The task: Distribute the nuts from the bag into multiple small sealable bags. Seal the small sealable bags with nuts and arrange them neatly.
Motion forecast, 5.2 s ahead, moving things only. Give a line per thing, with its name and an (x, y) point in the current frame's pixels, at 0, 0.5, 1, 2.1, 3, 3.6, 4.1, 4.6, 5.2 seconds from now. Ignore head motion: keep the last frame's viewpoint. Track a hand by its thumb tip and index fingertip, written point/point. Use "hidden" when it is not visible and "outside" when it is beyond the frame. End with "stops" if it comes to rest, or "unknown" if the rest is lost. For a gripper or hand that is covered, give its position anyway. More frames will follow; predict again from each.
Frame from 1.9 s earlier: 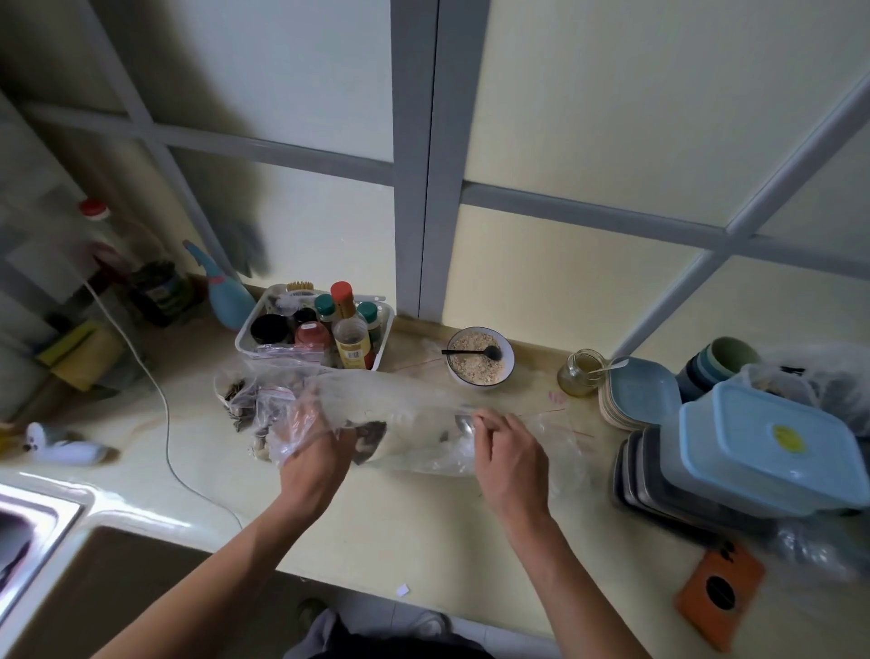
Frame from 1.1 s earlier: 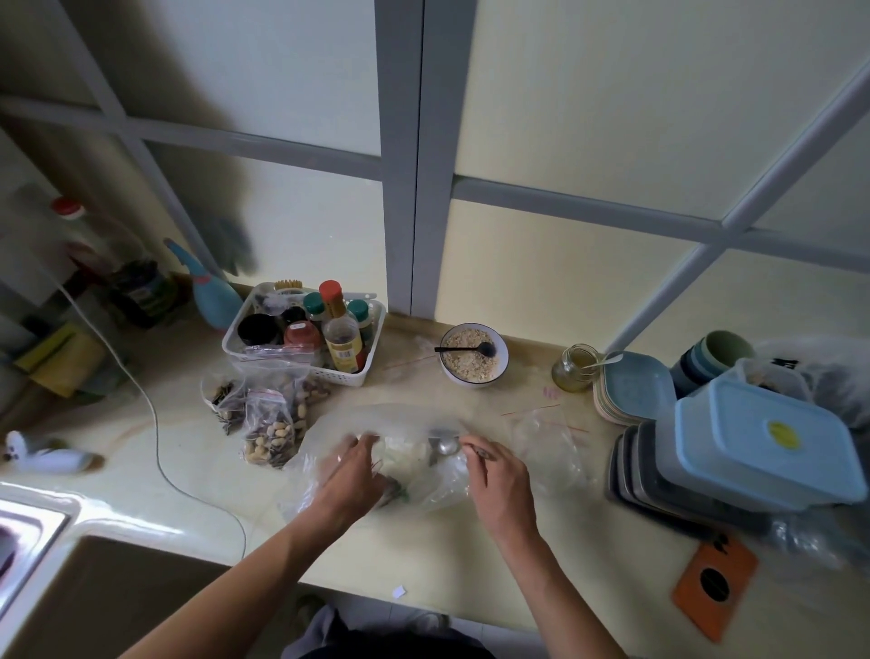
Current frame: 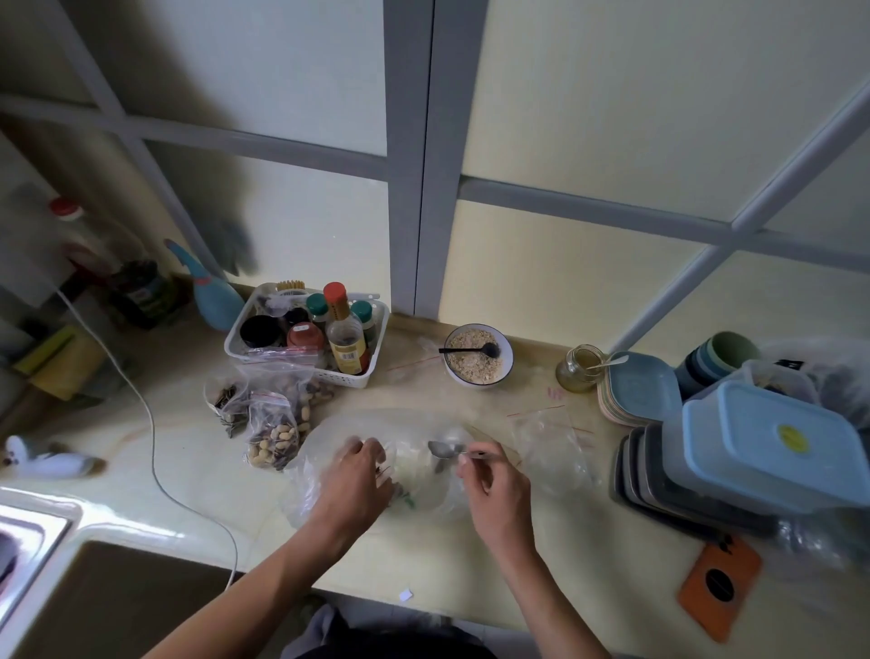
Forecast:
large clear plastic bag: (394, 457) (387, 451) (416, 434) (377, 430) stops
long metal spoon: (472, 454) (482, 470) (487, 439) (482, 477) stops
small zip bag of nuts: (394, 489) (421, 510) (425, 479) (240, 499) (223, 442) (243, 443) (266, 422) (271, 328) (275, 360)
left hand: (395, 481)/(382, 460) (423, 508)/(414, 491) (420, 458)/(415, 432) (239, 473)/(222, 461) (231, 439)/(221, 433) (215, 436)/(224, 414) (219, 394)/(253, 391) (255, 292)/(262, 306) (248, 320)/(268, 332)
right hand: (466, 456)/(468, 459) (497, 479)/(490, 463) (503, 453)/(499, 450) (447, 459)/(444, 441) (206, 475)/(225, 441) (250, 455)/(267, 451) (265, 418)/(293, 425) (289, 305)/(293, 318) (307, 342)/(309, 355)

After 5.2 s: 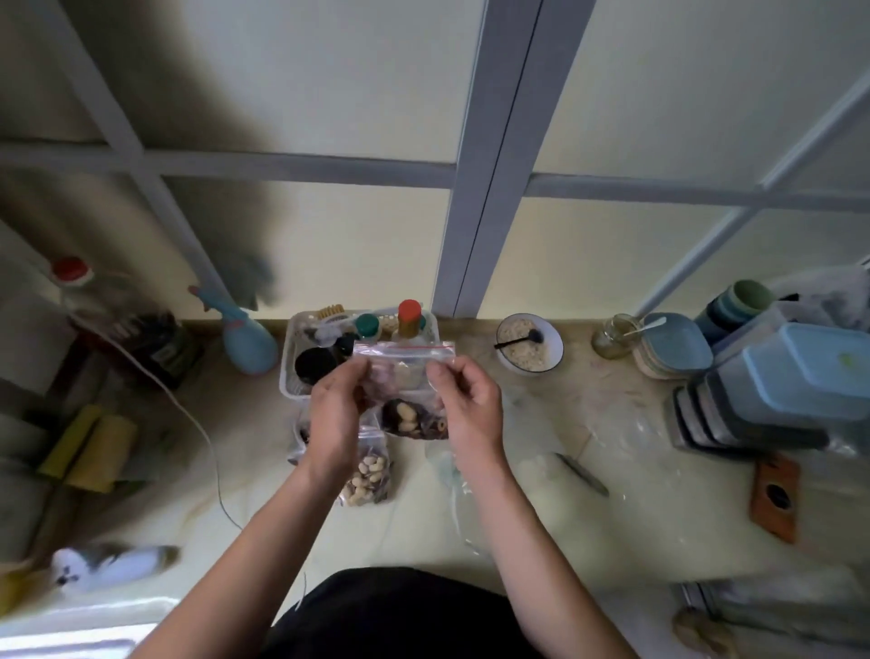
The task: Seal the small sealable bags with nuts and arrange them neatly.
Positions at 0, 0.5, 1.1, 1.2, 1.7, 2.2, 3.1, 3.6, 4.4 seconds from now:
small zip bag of nuts: (405, 394) (409, 455) (416, 494) (418, 496) (438, 519) (432, 550) (431, 579) (429, 572) (419, 560)
left hand: (366, 359)/(392, 367) (365, 403)/(382, 431) (363, 447)/(390, 471) (366, 454)/(391, 480) (360, 480)/(409, 500) (394, 494)/(413, 531) (421, 493)/(430, 502) (425, 523)/(430, 530) (417, 511)/(417, 517)
right hand: (434, 368)/(434, 380) (458, 405)/(445, 421) (464, 449)/(462, 474) (468, 457)/(461, 481) (484, 478)/(480, 507) (483, 492)/(470, 516) (450, 494)/(452, 524) (447, 504)/(445, 515) (430, 506)/(432, 515)

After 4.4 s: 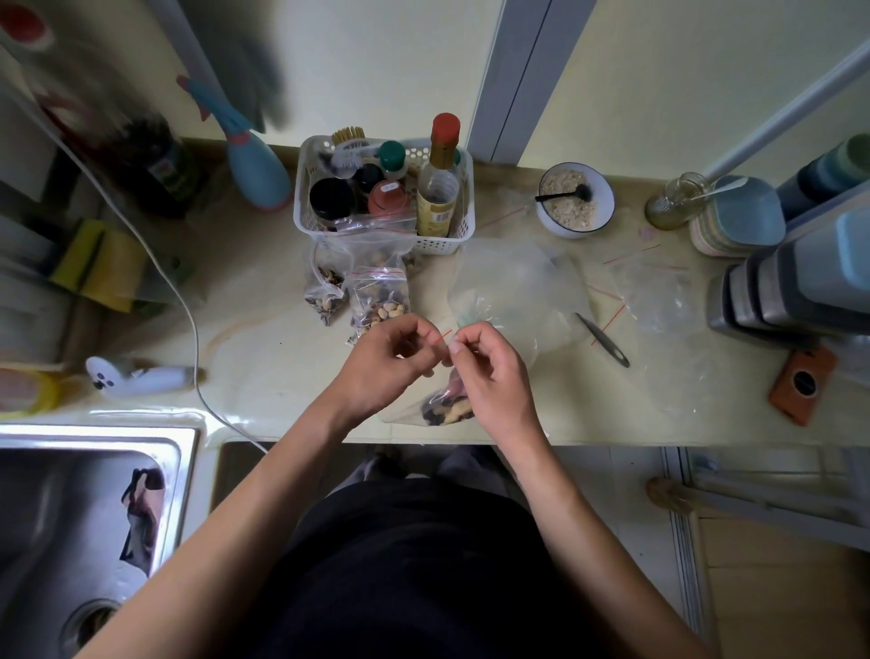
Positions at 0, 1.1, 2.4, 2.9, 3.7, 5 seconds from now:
small zip bag of nuts: (439, 391) (440, 396) (419, 346) (395, 346) (386, 360) (484, 355)
left hand: (440, 347)/(440, 352) (441, 356)/(436, 367) (380, 349)/(368, 368) (358, 316)/(358, 333) (366, 345)/(362, 359) (456, 328)/(481, 369)
right hand: (455, 343)/(456, 352) (457, 353)/(453, 361) (446, 312)/(442, 318) (417, 313)/(414, 323) (414, 343)/(413, 345) (491, 302)/(491, 313)

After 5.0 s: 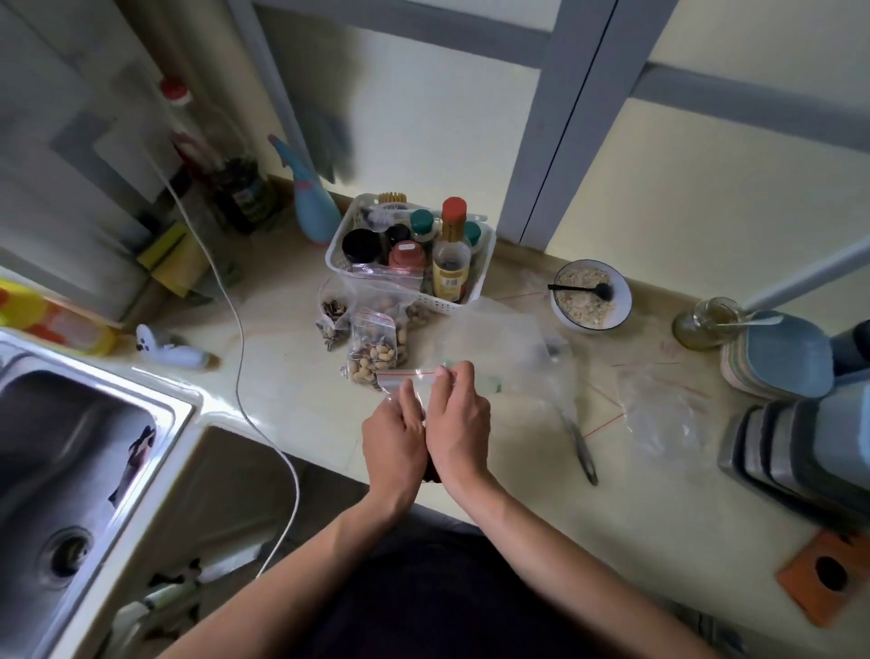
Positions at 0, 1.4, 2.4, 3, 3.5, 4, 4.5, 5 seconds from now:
small zip bag of nuts: (423, 414) (423, 421) (415, 439) (407, 403) (403, 408) (398, 418) (396, 408) (403, 412)
left hand: (403, 382)/(414, 426) (418, 403)/(420, 439) (422, 441)/(410, 412) (383, 368)/(399, 409) (378, 373)/(387, 412) (356, 380)/(395, 399) (352, 374)/(394, 396) (357, 378)/(394, 405)
right hand: (443, 367)/(445, 378) (431, 425)/(422, 422) (426, 395)/(428, 401) (430, 359)/(424, 395) (425, 354)/(416, 394) (431, 357)/(418, 394) (441, 361)/(417, 396) (451, 369)/(426, 401)

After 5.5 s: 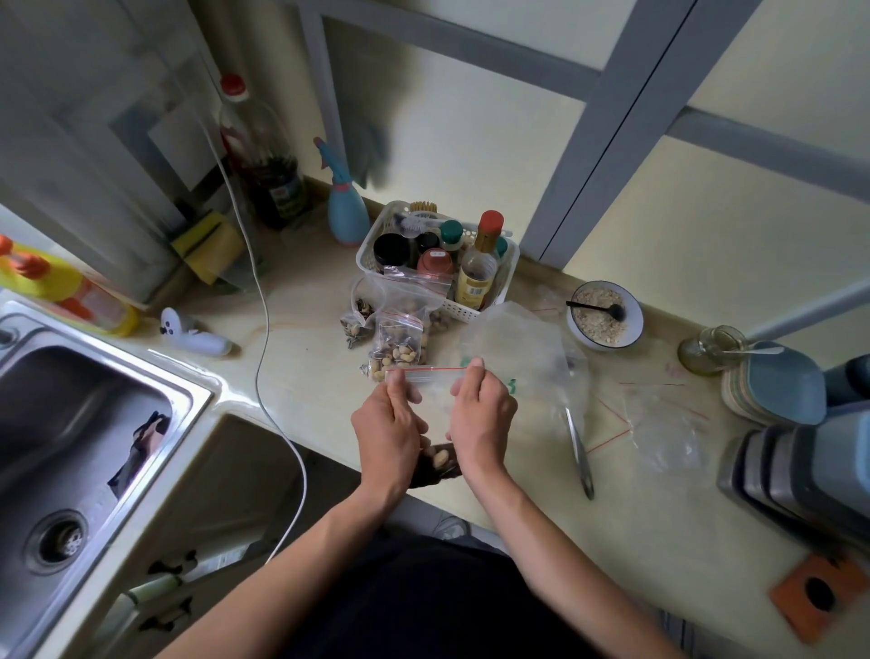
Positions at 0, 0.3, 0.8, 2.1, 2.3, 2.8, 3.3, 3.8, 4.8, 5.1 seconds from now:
small zip bag of nuts: (435, 421) (439, 421) (442, 424) (444, 439) (455, 425) (442, 408) (421, 384) (447, 332) stops
left hand: (392, 369)/(417, 403) (399, 381)/(423, 396) (425, 407)/(427, 420) (433, 421)/(428, 435) (432, 422)/(425, 436) (397, 405)/(388, 419) (374, 352)/(369, 363) (388, 342)/(393, 328) (383, 339)/(363, 342) (405, 320)/(380, 328)
right hand: (481, 357)/(450, 392) (477, 360)/(459, 394) (461, 381)/(458, 403) (465, 402)/(462, 409) (485, 394)/(481, 403) (464, 377)/(467, 385) (438, 374)/(439, 371) (477, 324)/(498, 306) (415, 341)/(411, 335) (419, 335)/(416, 320)

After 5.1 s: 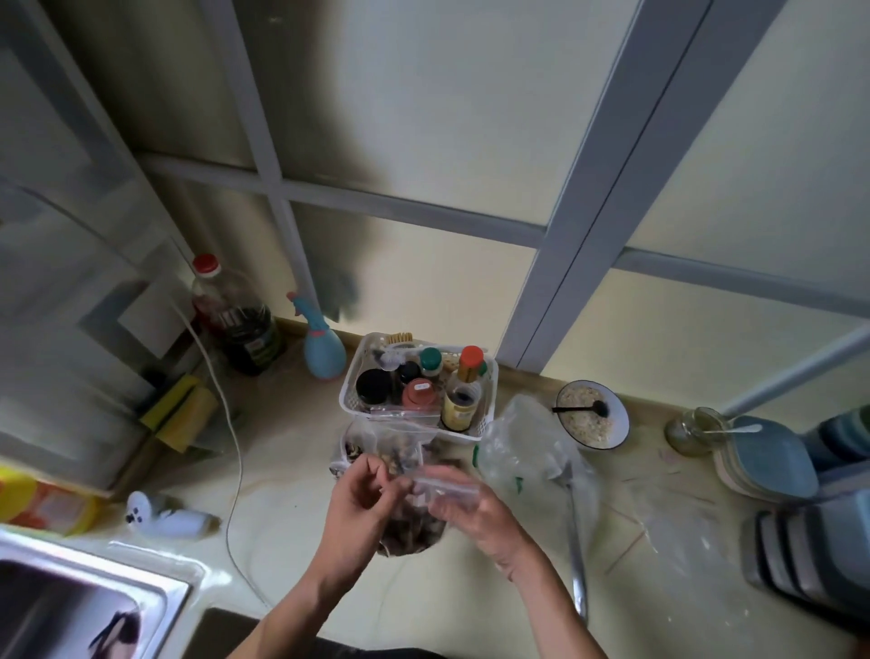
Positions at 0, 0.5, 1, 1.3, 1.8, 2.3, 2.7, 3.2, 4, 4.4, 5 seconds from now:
small zip bag of nuts: (413, 516) (445, 524) (475, 547) (476, 556) (465, 549) (459, 574) (478, 580) (489, 591) (482, 602) (486, 613) (517, 581)
left hand: (406, 481)/(382, 496) (423, 485)/(439, 523) (441, 501)/(452, 549) (447, 515)/(463, 549) (441, 507)/(464, 544) (421, 532)/(456, 545) (428, 542)/(445, 531) (473, 538)/(478, 554) (472, 559)/(472, 577) (479, 566)/(481, 589) (499, 586)/(497, 602)
right hand: (424, 499)/(417, 476) (458, 486)/(455, 515) (505, 491)/(488, 544) (506, 495)/(485, 549) (487, 499)/(465, 533) (501, 505)/(476, 549) (493, 508)/(494, 555) (489, 524)/(488, 551) (477, 541)/(479, 558) (483, 551)/(487, 569) (535, 532)/(534, 548)

